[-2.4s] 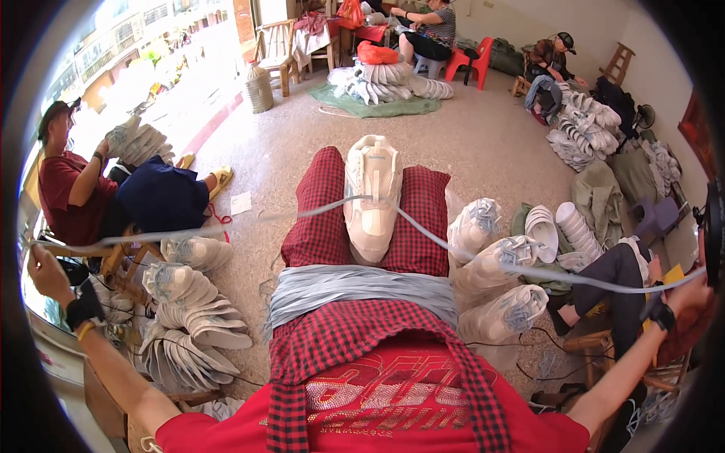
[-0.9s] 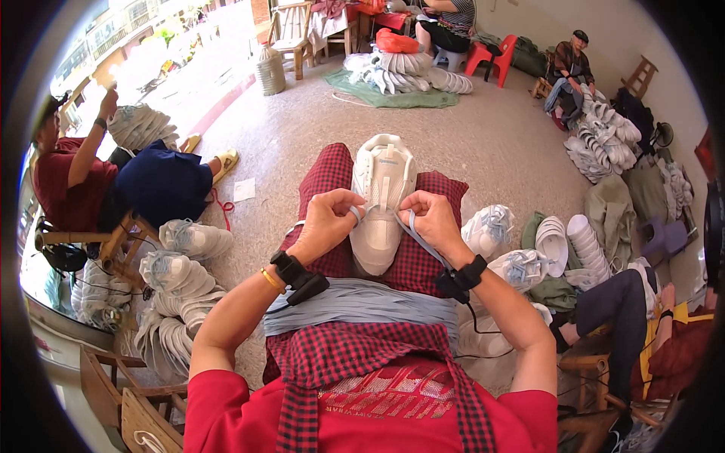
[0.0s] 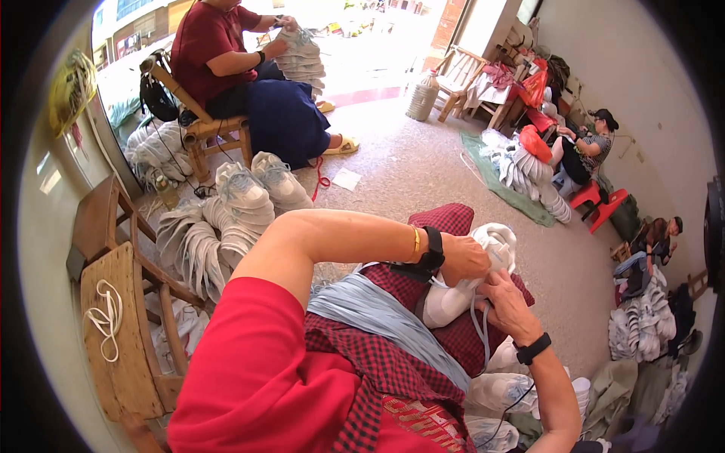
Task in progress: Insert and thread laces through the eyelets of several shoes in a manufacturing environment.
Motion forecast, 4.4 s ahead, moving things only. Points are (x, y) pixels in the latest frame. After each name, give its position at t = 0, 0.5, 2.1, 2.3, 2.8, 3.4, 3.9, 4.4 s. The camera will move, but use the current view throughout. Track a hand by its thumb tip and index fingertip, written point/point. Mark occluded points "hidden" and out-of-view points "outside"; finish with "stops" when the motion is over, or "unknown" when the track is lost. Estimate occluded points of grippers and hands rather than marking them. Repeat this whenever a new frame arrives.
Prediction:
light blue shoelace: (477, 304) (476, 293) (471, 300) (463, 284) (469, 290) (490, 279) (484, 287) (492, 289)
left hand: (454, 274)/(466, 273) (454, 272)/(464, 276) (503, 244)/(503, 251) (482, 237)/(487, 240) (489, 250)/(487, 255) (526, 235)/(525, 240) (519, 242)/(520, 252) (561, 68)/(562, 59)
right hand: (482, 305)/(480, 294) (486, 304)/(484, 292) (487, 291)/(488, 292) (484, 293)/(484, 290) (509, 258)/(512, 260) (538, 238)/(534, 235) (529, 240)/(523, 237) (499, 268)/(495, 258)

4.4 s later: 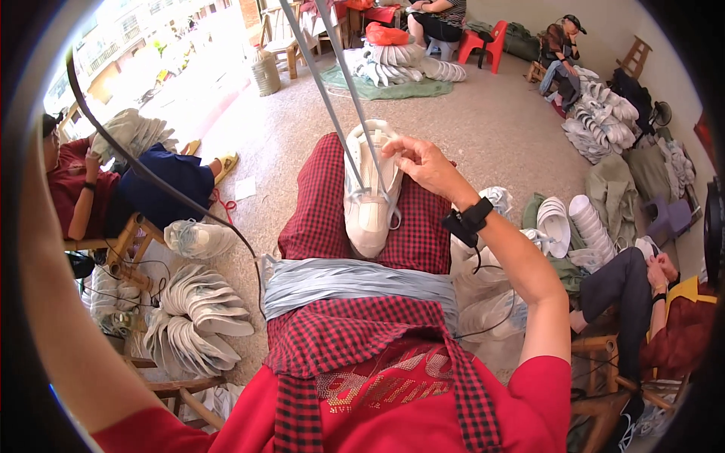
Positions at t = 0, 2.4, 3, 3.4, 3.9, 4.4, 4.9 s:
light blue shoelace: (370, 193) (388, 188) (371, 188) (372, 188) (374, 166) stops
right hand: (395, 162)/(386, 157) (381, 111)/(381, 126) (373, 119)/(368, 132) (370, 121)/(366, 133) (344, 61)/(352, 69) (367, 64)/(367, 74) (364, 61)/(362, 69)

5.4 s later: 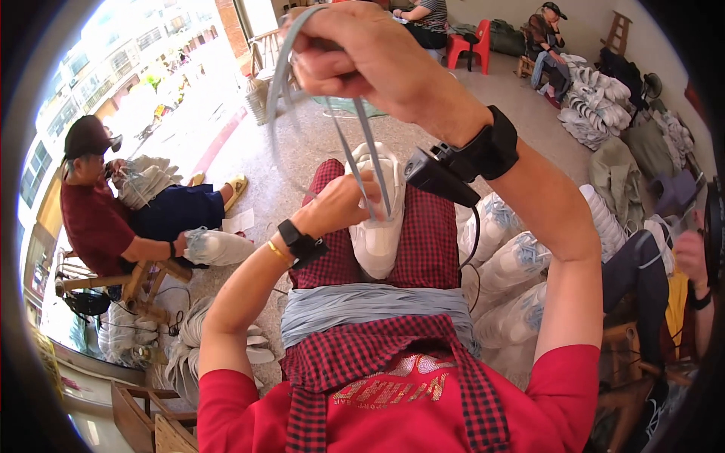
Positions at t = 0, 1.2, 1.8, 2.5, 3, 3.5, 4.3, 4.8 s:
light blue shoelace: (374, 181) (376, 213) (371, 217) (375, 220) stops
left hand: (378, 212)/(373, 201) (343, 211)/(347, 199) (163, 209)/(170, 198) unknown
right hand: (303, 35)/(301, 70) (418, 209)/(415, 196) (579, 167)/(575, 162) unknown

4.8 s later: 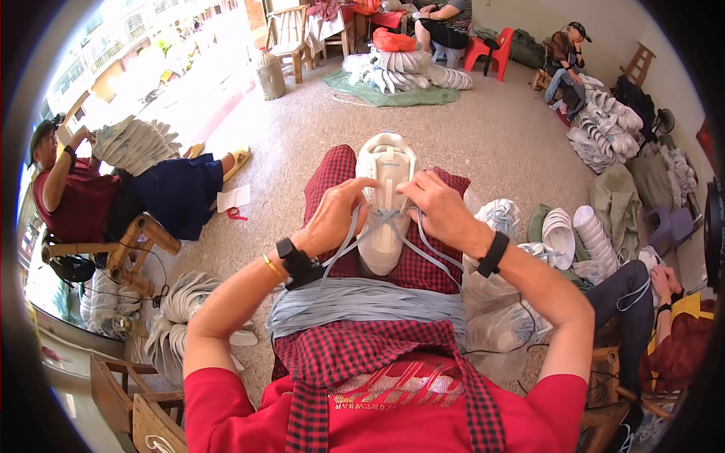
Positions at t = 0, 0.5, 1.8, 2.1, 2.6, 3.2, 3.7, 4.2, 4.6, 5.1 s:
light blue shoelace: (385, 217) (383, 219) (389, 216) (383, 214) (383, 209) (380, 207) (389, 206) (386, 203) (383, 202) (388, 207)
left hand: (361, 206)/(371, 190) (358, 208)/(366, 198) (390, 168)/(396, 180) (388, 161)/(397, 172) (275, 148)/(282, 144) (333, 205)/(332, 194) (377, 210)/(375, 201) (367, 206)/(364, 208) (353, 203)/(356, 188) (360, 199)/(356, 197)
right hand: (410, 211)/(408, 198) (413, 215)/(409, 209) (410, 144)/(398, 154) (413, 180)/(403, 175) (495, 157)/(484, 164) (448, 187)/(447, 180) (410, 201)/(414, 199) (476, 169)/(478, 171) (464, 198)/(460, 185) (431, 220)/(437, 212)

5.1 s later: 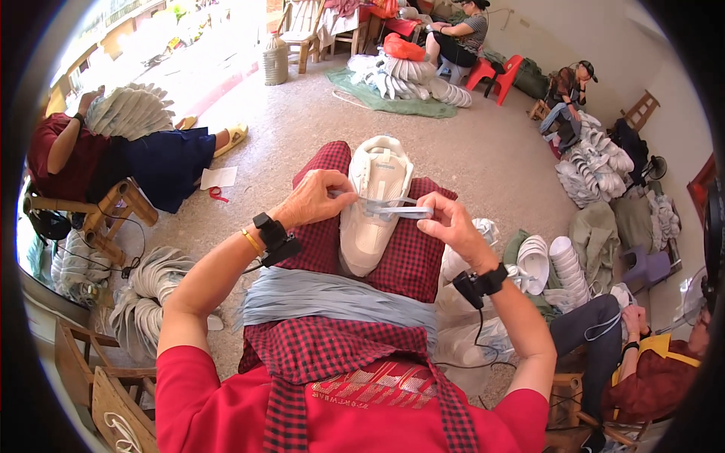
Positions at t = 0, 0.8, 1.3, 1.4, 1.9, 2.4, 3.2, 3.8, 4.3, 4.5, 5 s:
light blue shoelace: (377, 208) (374, 206) (372, 204) (376, 204) (415, 234) (412, 229) (369, 210) (370, 209) stops
left hand: (349, 196)/(345, 194) (336, 190)/(341, 177) (292, 174)/(299, 170) (246, 157)/(256, 152) (47, 151)/(48, 139) (58, 144)/(58, 135) (347, 193)/(348, 189) (350, 192)/(349, 189) (349, 194)/(364, 187) (349, 192)/(357, 189) (374, 180)/(368, 181)
right hand: (417, 227)/(425, 221) (411, 209)/(413, 201) (439, 212)/(437, 205) (477, 210)/(473, 203) (669, 254)/(672, 240) (609, 231)/(614, 220) (401, 205)/(404, 204) (401, 207)/(399, 200) (401, 201)/(396, 194) (398, 206)/(398, 203) (405, 152)/(397, 159)

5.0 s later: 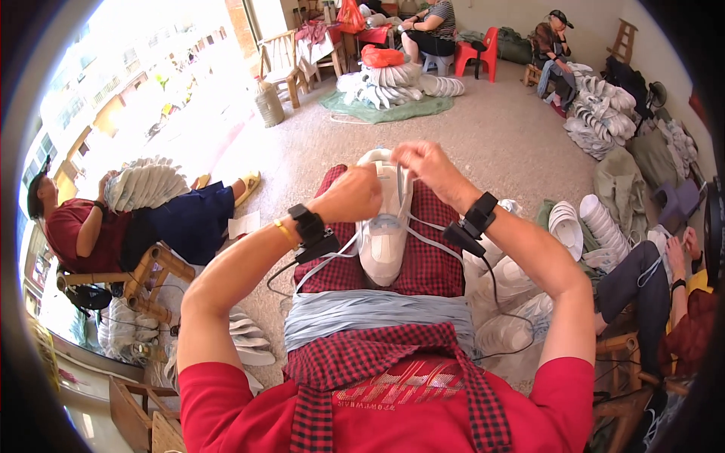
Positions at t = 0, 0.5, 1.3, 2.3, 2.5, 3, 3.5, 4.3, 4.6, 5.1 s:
left hand: (378, 192)/(373, 195) outside (193, 53)/(202, 30) (366, 176)/(364, 176) (368, 168)/(365, 167) (352, 183)/(346, 185) (304, 184)/(302, 188) (359, 214)/(355, 190) (367, 219)/(358, 190) (370, 223)/(361, 190)
right hand: (397, 159)/(393, 167) outside (470, 117)/(464, 131) (398, 214)/(391, 208) (399, 207)/(397, 202) (388, 204)/(392, 196) (509, 113)/(512, 115) (414, 215)/(412, 208) (403, 216)/(401, 210) (423, 220)/(422, 216)

